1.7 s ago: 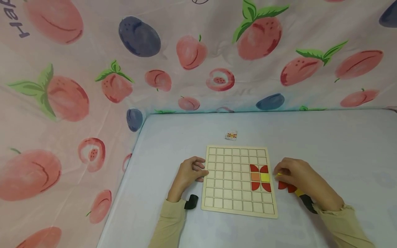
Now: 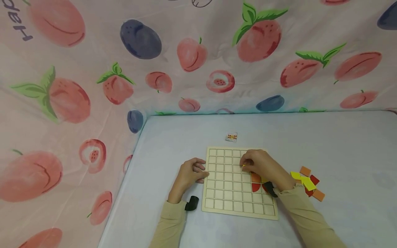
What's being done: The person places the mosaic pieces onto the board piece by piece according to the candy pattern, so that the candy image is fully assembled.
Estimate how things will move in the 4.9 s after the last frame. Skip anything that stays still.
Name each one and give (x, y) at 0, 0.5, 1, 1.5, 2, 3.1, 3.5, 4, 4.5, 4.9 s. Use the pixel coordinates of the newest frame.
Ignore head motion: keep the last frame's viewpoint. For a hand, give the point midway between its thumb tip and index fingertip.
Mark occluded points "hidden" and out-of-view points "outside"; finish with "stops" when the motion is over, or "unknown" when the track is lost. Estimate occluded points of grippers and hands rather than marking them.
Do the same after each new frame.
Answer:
right hand: (242, 167) (242, 168) (243, 168) (249, 169) (259, 172) (283, 178) (289, 179) (290, 179) (291, 181) (293, 183)

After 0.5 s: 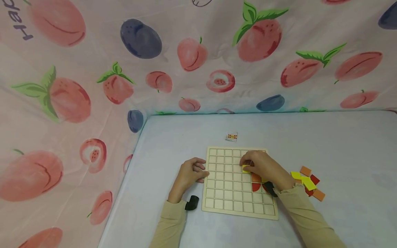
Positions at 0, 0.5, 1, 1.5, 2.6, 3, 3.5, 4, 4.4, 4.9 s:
right hand: (242, 167) (244, 167) (249, 168) (259, 171) (283, 177) (289, 178) (290, 179) (291, 180) stops

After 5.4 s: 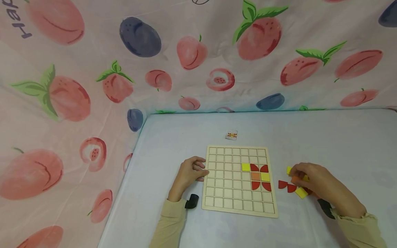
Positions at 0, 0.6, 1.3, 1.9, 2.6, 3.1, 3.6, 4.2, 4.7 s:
orange square tile: (295, 179) (280, 175) (256, 175) (247, 176) stops
right hand: (292, 181) (275, 179) (254, 176) (244, 175) (243, 176) (244, 176) (259, 173) (278, 173) (291, 175)

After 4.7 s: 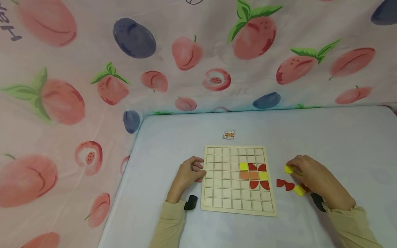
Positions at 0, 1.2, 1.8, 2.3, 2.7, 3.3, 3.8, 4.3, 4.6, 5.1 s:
yellow square tile: (288, 169) (288, 171) (273, 172) (262, 174) (253, 176) (246, 182) stops
right hand: (289, 173) (287, 174) (272, 174) (262, 175) (253, 178) (246, 181) (245, 183) (244, 183) (247, 181) (260, 180)

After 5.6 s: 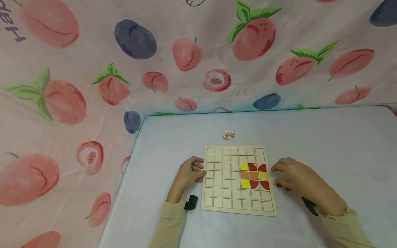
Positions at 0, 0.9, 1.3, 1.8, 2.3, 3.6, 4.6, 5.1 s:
yellow square tile: (306, 179) (306, 179) (306, 179) (306, 177) (306, 174) (274, 166) (246, 163) (237, 165)
right hand: (273, 178) (294, 179) (299, 180) (301, 180) (304, 177) (273, 166) (246, 162) (235, 164)

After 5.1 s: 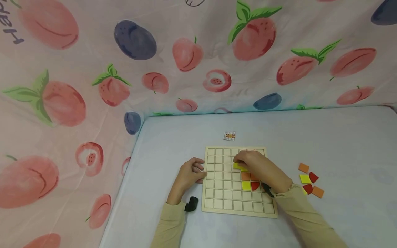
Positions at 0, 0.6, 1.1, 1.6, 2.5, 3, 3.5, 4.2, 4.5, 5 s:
right hand: (236, 165) (234, 167) (235, 168) (234, 168) (246, 166) (258, 165) (272, 166) (293, 166) (297, 168) (299, 169)

